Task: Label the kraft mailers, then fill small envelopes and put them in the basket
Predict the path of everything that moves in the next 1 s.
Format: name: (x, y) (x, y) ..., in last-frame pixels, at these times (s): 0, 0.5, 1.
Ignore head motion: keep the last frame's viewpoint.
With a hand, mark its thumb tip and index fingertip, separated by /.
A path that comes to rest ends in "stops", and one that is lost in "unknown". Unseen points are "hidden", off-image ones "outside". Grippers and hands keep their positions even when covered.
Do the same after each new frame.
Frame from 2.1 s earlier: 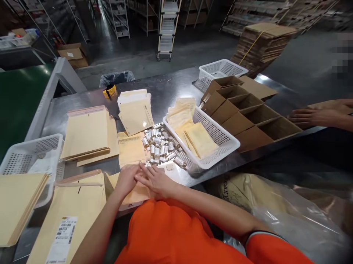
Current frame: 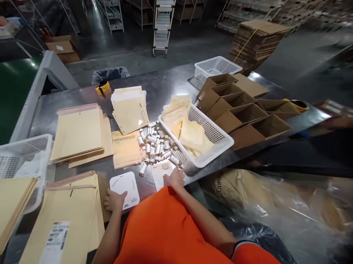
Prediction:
stack of white rounded cards: (125, 190) (118, 184) hidden
left hand: (125, 190)/(110, 189) (113, 186)/(109, 181) unknown
right hand: (167, 174)/(174, 168) (167, 172)/(170, 170) (163, 168)/(162, 164)

